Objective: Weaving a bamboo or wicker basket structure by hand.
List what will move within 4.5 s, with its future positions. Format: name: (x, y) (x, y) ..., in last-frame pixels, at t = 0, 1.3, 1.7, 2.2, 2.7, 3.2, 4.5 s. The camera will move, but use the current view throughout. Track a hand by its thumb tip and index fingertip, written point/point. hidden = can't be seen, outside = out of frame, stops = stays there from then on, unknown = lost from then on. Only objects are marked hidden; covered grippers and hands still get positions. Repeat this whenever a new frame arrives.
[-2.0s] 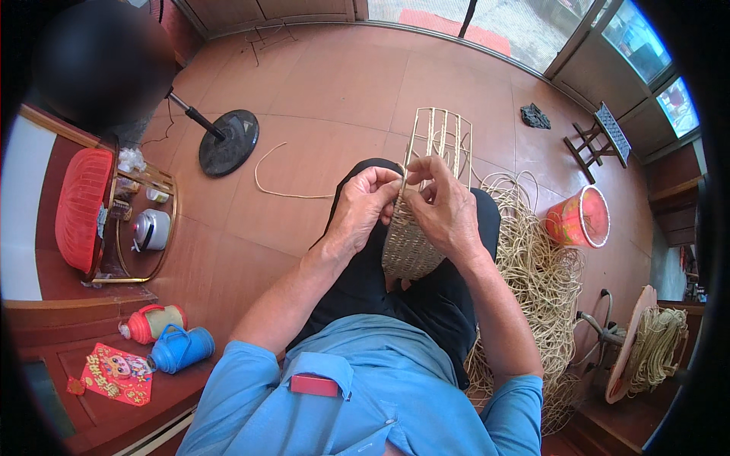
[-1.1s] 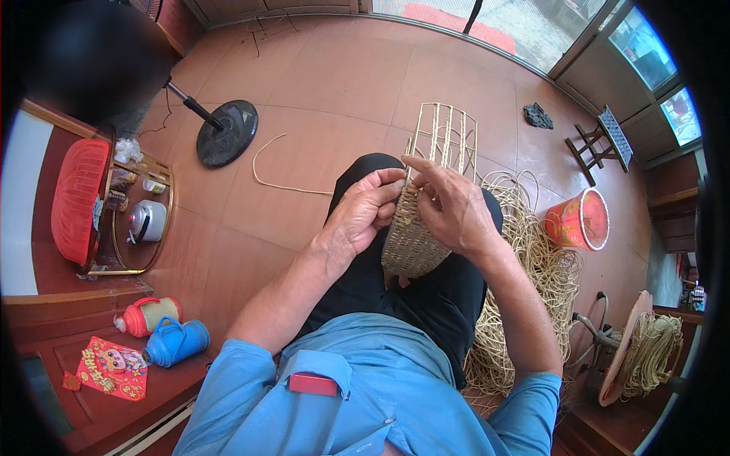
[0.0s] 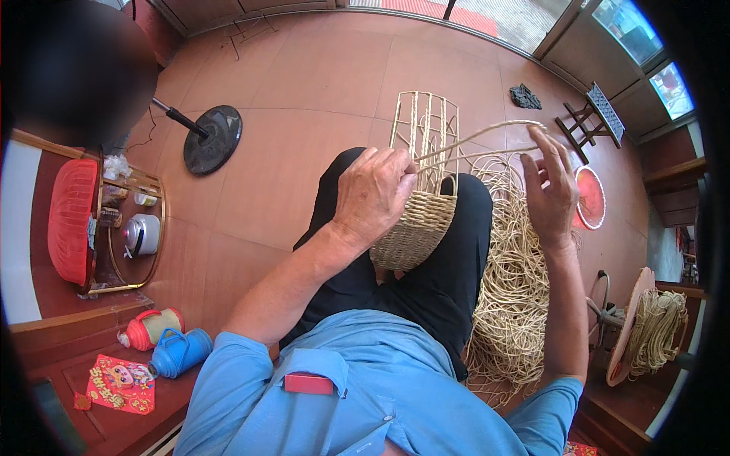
straw-colored weaving cord strand: (502, 124) (404, 85) (408, 101) (352, 120) (341, 133) (337, 142) (352, 146)
left hand: (414, 180)/(409, 175) (410, 193)/(406, 187) (424, 198)/(432, 184) (435, 226)/(431, 191) (447, 216)/(440, 186) (452, 221)/(442, 186) (444, 217)/(447, 195)
right hand: (526, 157)/(527, 134) (432, 182)/(438, 159) (437, 186)/(452, 169) (431, 192)/(448, 173) (441, 199)/(451, 178) (450, 184)/(451, 166) (465, 196)/(472, 197)

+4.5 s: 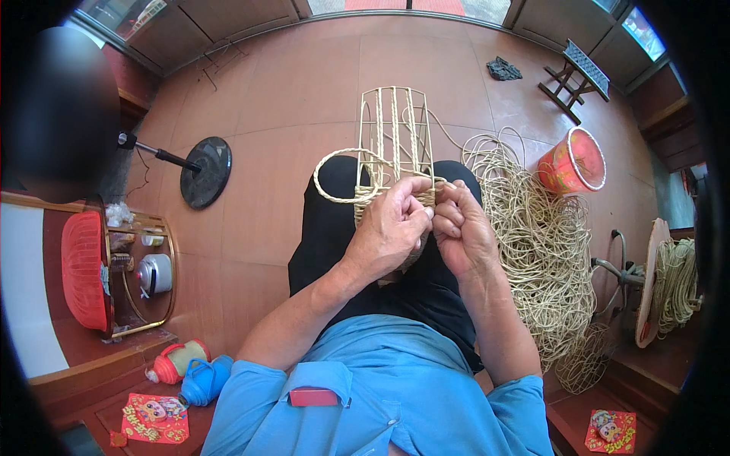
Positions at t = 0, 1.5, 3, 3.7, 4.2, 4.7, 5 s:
partly woven wire-frame basket: (395, 178) (393, 170) (393, 194) (393, 190) (394, 190) (396, 186) (398, 186)
straw-colored weaving cord strand: (325, 158) (550, 215) (446, 194) (452, 208) (458, 192) (495, 206) (534, 220)
left hand: (428, 211)/(430, 187) (439, 182)/(430, 178) (382, 200)/(387, 193) (406, 211)/(412, 203) (416, 206)/(415, 198) (448, 230)/(445, 219) (443, 227)/(436, 222)
right hand: (449, 184)/(457, 184) (651, 265)/(649, 268) (422, 223)/(439, 182) (434, 219)/(439, 167) (447, 216)/(458, 182) (549, 214)/(539, 192) (623, 235)/(625, 239)

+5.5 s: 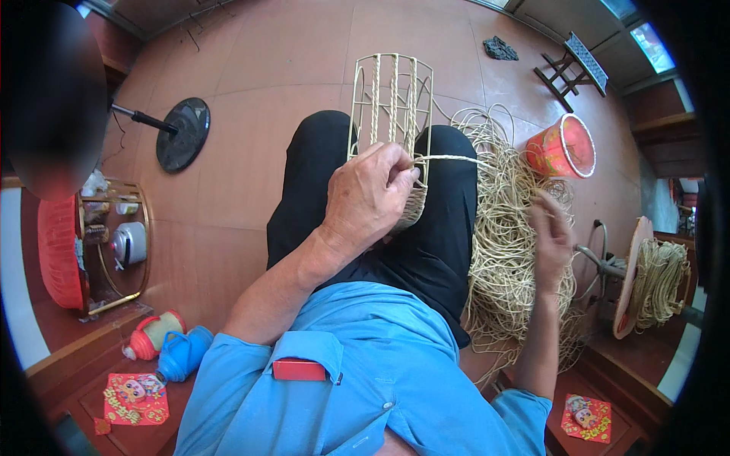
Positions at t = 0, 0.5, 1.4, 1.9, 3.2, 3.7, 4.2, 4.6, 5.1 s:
straw-colored weaving cord strand: (456, 157) (450, 121) (441, 124) (442, 137) (443, 149) (444, 152) (437, 158) (411, 152) (328, 159)
left hand: (412, 172)/(402, 170) (416, 126)/(408, 120) (395, 152)/(405, 121) (375, 189)/(386, 171) (379, 112)/(377, 107) (374, 128)/(374, 121) (345, 155)/(345, 147) (325, 158)/(331, 150) (287, 153)/(294, 152)
right hand: (537, 212)/(545, 193) (413, 196)/(419, 166) (416, 196)/(417, 171) (417, 197)/(417, 177) (381, 210)/(380, 171) (378, 208)/(378, 172) (380, 206)/(379, 177) (383, 207)/(380, 189) (365, 191)/(367, 180)

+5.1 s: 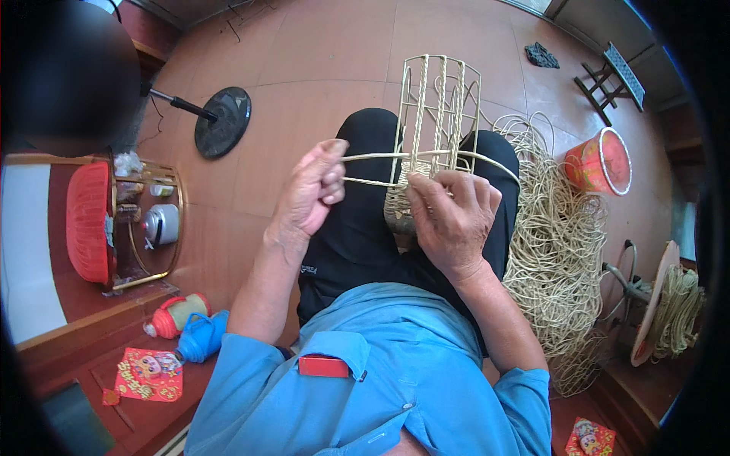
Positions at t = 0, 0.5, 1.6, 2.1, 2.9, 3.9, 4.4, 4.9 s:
straw-colored weaving cord strand: (376, 156) (270, 159) (360, 130) (356, 126) (486, 210) (446, 132) (447, 128) (446, 114)
left hand: (335, 146)/(342, 145) (156, 159)/(156, 167) (394, 176)/(398, 175) (396, 174)/(398, 169) (408, 189)/(402, 179) (399, 177)/(400, 176) (407, 185)/(406, 178) (402, 182)/(403, 176)
right hand: (413, 192)/(416, 181) (389, 193)/(402, 202) (406, 187)/(412, 174) (417, 184)/(418, 174) (580, 249)/(569, 240) (425, 190)/(421, 173) (418, 178)/(419, 169) (411, 185)/(419, 179)

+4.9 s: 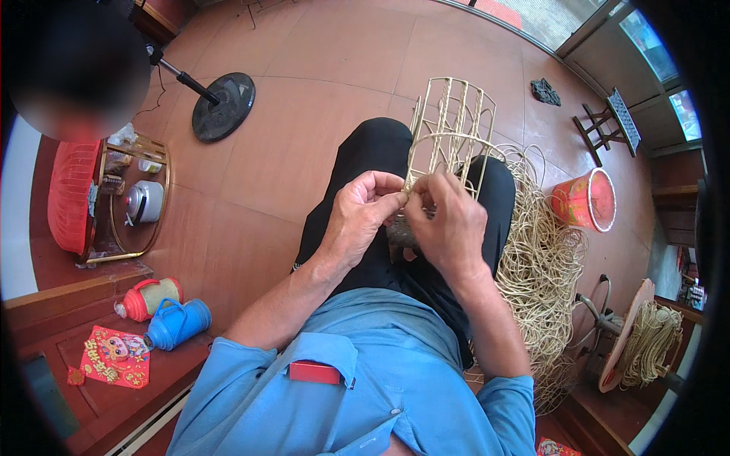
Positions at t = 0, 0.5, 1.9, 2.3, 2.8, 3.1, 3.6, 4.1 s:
straw-colored weaving cord strand: (456, 135) (459, 134) (507, 109) (505, 102) (497, 96) (478, 69) (447, 72) (433, 72)
left hand: (405, 192)/(405, 187) (406, 195)/(403, 189) (438, 179)/(433, 174) (440, 175)/(433, 172) (433, 185)/(437, 173) (432, 192)/(433, 179) (424, 199)/(430, 193) (445, 217)/(462, 204)
right hand: (413, 196)/(421, 192) (414, 189)/(422, 176) (595, 149)/(596, 141) (467, 175)/(471, 147) (458, 166)/(457, 117) (462, 196)/(467, 158) (467, 205)/(475, 193) (472, 204)/(488, 191)

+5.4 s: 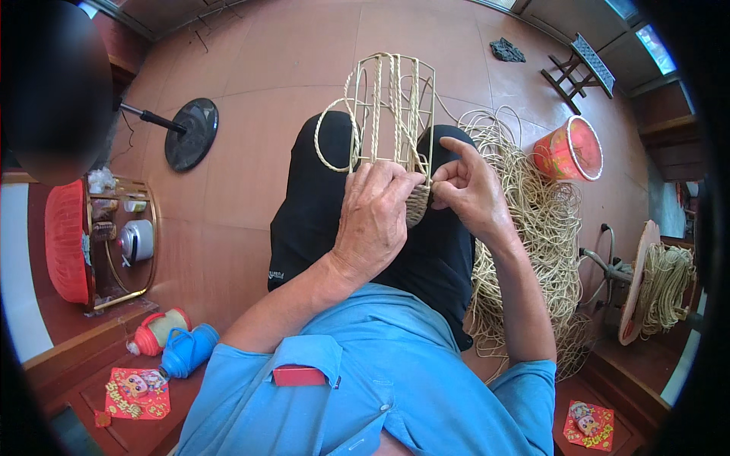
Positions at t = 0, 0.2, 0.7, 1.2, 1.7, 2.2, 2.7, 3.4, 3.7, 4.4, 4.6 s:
straw-colored weaving cord strand: (328, 108) (326, 110) (327, 110) (485, 177) (523, 217) (461, 159) (443, 156) (456, 193) (458, 192) (459, 168) (514, 193)
left hand: (400, 195)/(420, 179) (402, 195)/(422, 181) (402, 195)/(421, 183) (442, 194)/(439, 186) (445, 190)/(440, 189) (421, 175)/(414, 170) (396, 164)/(391, 160) (404, 174)/(418, 168) (410, 176)/(421, 167) (412, 203)/(420, 191) (437, 194)/(438, 181)
right hand: (437, 184)/(441, 143) (439, 186)/(441, 151) (440, 179)/(443, 160) (527, 192)/(531, 177) (601, 248)/(597, 250) (507, 230)/(508, 205) (414, 179)/(431, 150) (424, 171)/(414, 159) (424, 169)/(416, 170) (499, 169)/(495, 168) (573, 189)/(574, 191)

